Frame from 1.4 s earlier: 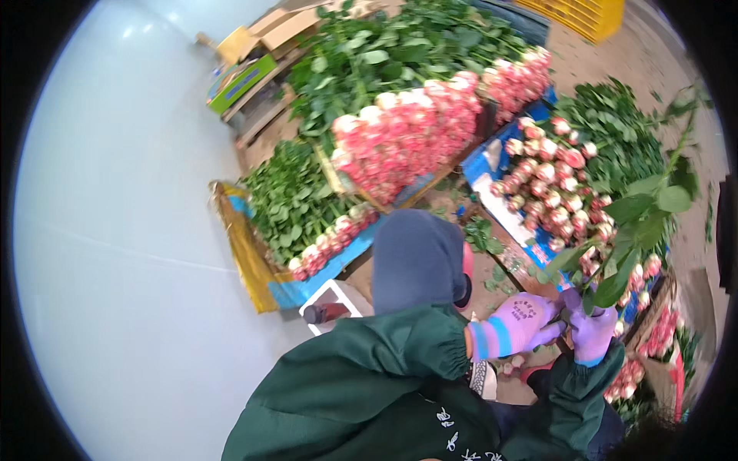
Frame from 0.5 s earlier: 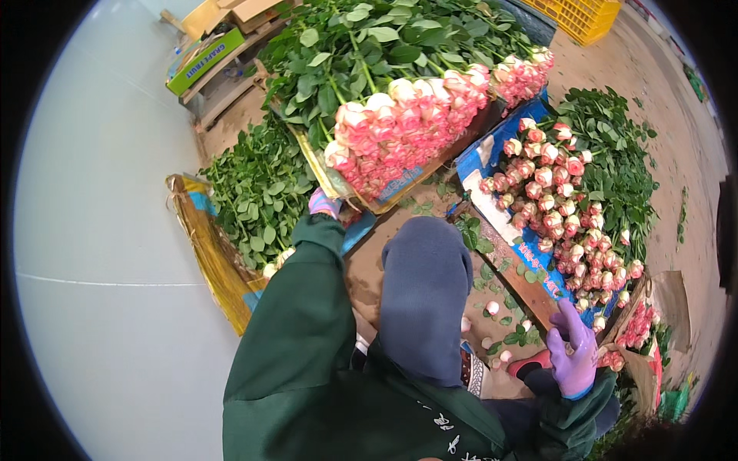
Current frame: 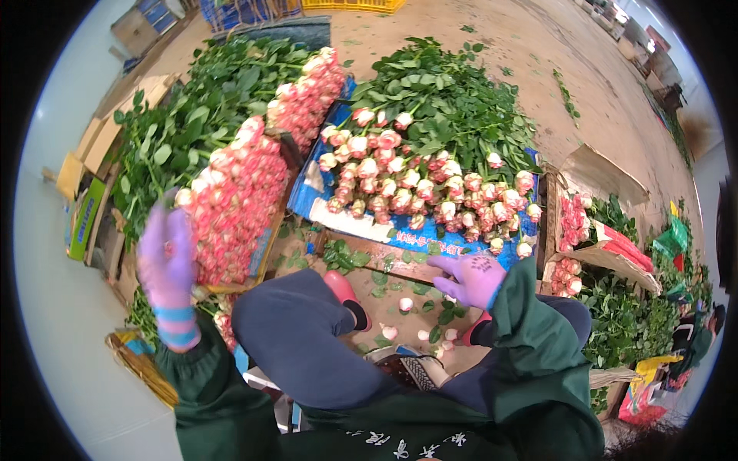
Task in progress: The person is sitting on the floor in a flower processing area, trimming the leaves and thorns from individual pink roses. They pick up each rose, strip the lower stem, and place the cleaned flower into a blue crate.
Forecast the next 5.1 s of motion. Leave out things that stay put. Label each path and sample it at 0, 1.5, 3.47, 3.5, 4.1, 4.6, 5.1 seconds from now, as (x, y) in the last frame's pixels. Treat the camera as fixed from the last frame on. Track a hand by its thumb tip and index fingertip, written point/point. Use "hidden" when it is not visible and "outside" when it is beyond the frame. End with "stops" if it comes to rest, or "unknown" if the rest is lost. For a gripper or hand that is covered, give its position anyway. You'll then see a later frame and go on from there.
pink and white rose with leafy stem: hidden (521, 202) (142, 292) (154, 297) hidden hidden hidden
left hand: (180, 215)/(172, 193) (461, 211)/(462, 209) (188, 306)/(193, 308) (193, 302)/(200, 307) (152, 295)/(154, 301) (424, 171)/(406, 163) (443, 155)/(433, 151)
right hand: (438, 281)/(434, 261) (530, 188)/(514, 181) (399, 291)/(409, 229) (407, 288)/(418, 228) (436, 299)/(432, 270) (456, 261)/(453, 238) (483, 247)/(481, 235)

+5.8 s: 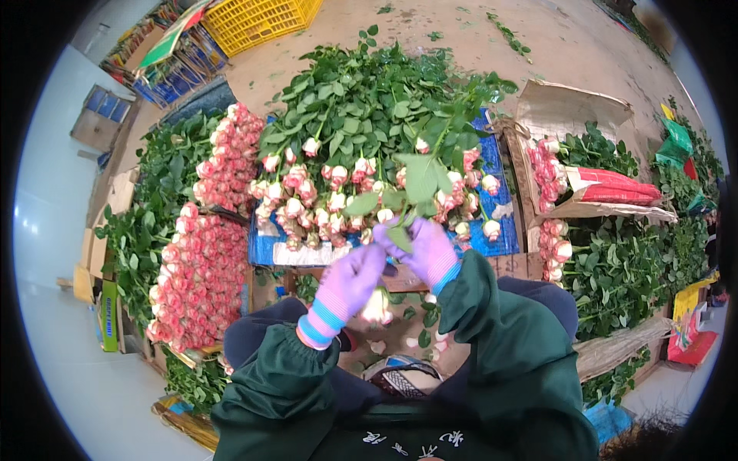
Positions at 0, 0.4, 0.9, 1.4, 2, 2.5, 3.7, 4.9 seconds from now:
pink and white rose with leafy stem: (415, 207) (419, 199) (392, 206) (399, 217) (335, 259) (329, 278) (359, 295) (217, 389)
left hand: (376, 251)/(384, 262) (352, 244)/(354, 224) (404, 287)/(378, 240) (414, 328)/(426, 294) (406, 336)/(418, 303) (405, 338)/(412, 311) (389, 344)/(386, 332) (227, 358)/(232, 366)
right hand: (377, 229)/(377, 234) (419, 181)/(396, 183) (397, 196)/(365, 192) (420, 260)/(420, 244) (455, 281)/(443, 261) (439, 291)/(427, 272) (416, 294)/(411, 285) (335, 365)/(322, 335)

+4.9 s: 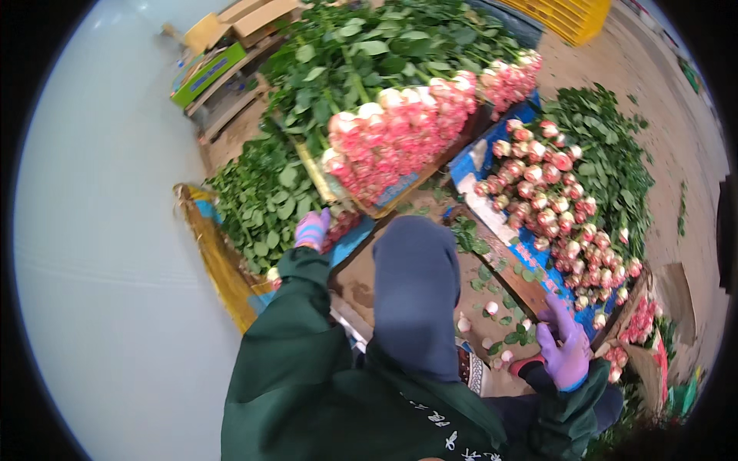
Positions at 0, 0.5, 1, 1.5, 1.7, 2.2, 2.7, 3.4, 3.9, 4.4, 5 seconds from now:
pink and white rose with leafy stem: (602, 145) (602, 145) (594, 136) (614, 179) (623, 219) (638, 253) (639, 249) (651, 251) (667, 277) (671, 272) (663, 268)
left hand: (326, 209)/(317, 219) (509, 151)/(499, 129) (579, 151)/(572, 139) (585, 197)/(577, 192) (588, 236)/(578, 232) (591, 258)/(581, 249) (522, 268)/(507, 249) (585, 272)/(573, 264) (592, 288)/(578, 281) (595, 253)/(590, 234) (613, 306)/(640, 261)
right hand: (542, 329)/(550, 298) (566, 297)/(566, 280) (582, 299)/(583, 292) (579, 300)/(581, 292) (590, 284)/(588, 283) (624, 266)/(618, 266) (627, 261)/(617, 260) (607, 271)/(599, 272) (643, 281)/(636, 283) (617, 315)/(603, 312) (656, 274)/(645, 255)

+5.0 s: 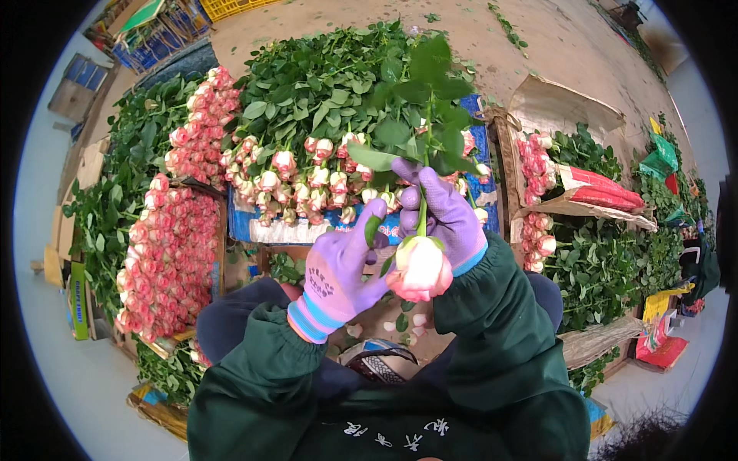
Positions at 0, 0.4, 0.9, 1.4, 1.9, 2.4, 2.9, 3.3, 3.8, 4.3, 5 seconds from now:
pink and white rose with leafy stem: (423, 167) (395, 178) (352, 189) (323, 195) (162, 360) hidden hidden hidden hidden hidden hidden
pink and white rose with leafy stem: hidden hidden hidden hidden hidden hidden (372, 129) (392, 145) (429, 174) (430, 168) (403, 165)
left hand: (402, 264)/(379, 194) (393, 278)/(411, 227) (400, 301)/(410, 270) (360, 325)/(346, 301) (194, 365)/(199, 367) (149, 353)/(144, 353) (379, 201)/(359, 201) (394, 190)/(378, 189) (399, 238)/(405, 251) (382, 234)/(365, 184) (405, 283)/(431, 247)
right hand: (436, 172)/(398, 165) (388, 169)/(371, 158) (425, 243)/(425, 230) (329, 285)/(321, 253) (279, 338)/(261, 294) (358, 299)/(357, 270) (394, 234)/(400, 223) (420, 222)/(423, 208) (403, 182)/(390, 203) (439, 149)/(407, 135) (397, 204)/(394, 185)

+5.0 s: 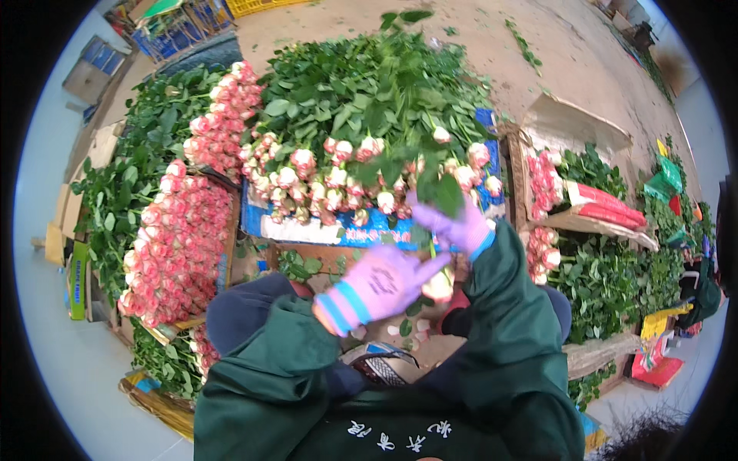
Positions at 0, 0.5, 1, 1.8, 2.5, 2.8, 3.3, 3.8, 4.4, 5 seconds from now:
pink and white rose with leafy stem: (421, 173) (349, 211) (321, 243) (342, 267) (373, 223) (221, 270) (169, 378) hidden hidden hidden
pink and white rose with leafy stem: hidden hidden hidden hidden hidden hidden hidden hidden (273, 107) (300, 99)
left hand: (416, 287)/(443, 253) (415, 315)/(428, 287) (405, 329)/(420, 299) (394, 331)/(408, 306) (390, 324)/(381, 292) (275, 375)/(256, 346) (201, 358)/(206, 365) (157, 323)/(166, 328) (277, 141)/(262, 120) (289, 121)/(278, 118)
right hand: (414, 210)/(411, 192) (442, 271)/(441, 250) (436, 261)/(427, 242) (400, 288)/(399, 285) (398, 265)/(396, 255) (244, 375)/(231, 336) (324, 347)/(307, 311) (369, 289)/(363, 267) (407, 255)/(409, 239) (406, 257)/(407, 241)

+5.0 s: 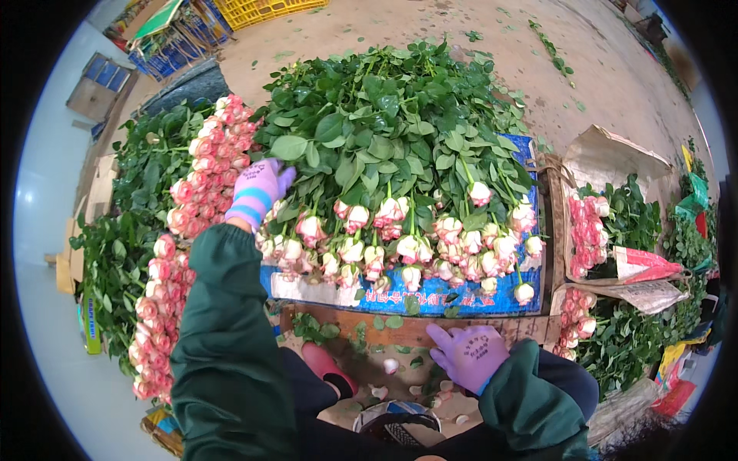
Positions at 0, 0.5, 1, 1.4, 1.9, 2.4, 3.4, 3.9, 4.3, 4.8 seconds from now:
pink and white rose with leafy stem: (302, 144) (435, 342) (507, 336) (482, 333) (474, 255) (400, 272) (162, 425) hidden hidden hidden
left hand: (291, 175)/(278, 169) (416, 393)/(428, 400) (438, 408)/(438, 363) (468, 423)/(454, 379) (440, 418)/(460, 387) (429, 411)/(438, 389) (210, 429)/(215, 429) (214, 412)/(216, 416) (272, 427)/(252, 398) (388, 361)/(372, 334)
right hand: (434, 355)/(436, 333) (416, 359)/(400, 351) (520, 328)/(470, 301) (490, 309)/(451, 292) (470, 324)/(467, 306) (492, 337)/(480, 312) outside/(283, 436) (415, 408)/(411, 373) (457, 283)/(465, 262) (404, 206)/(426, 178)

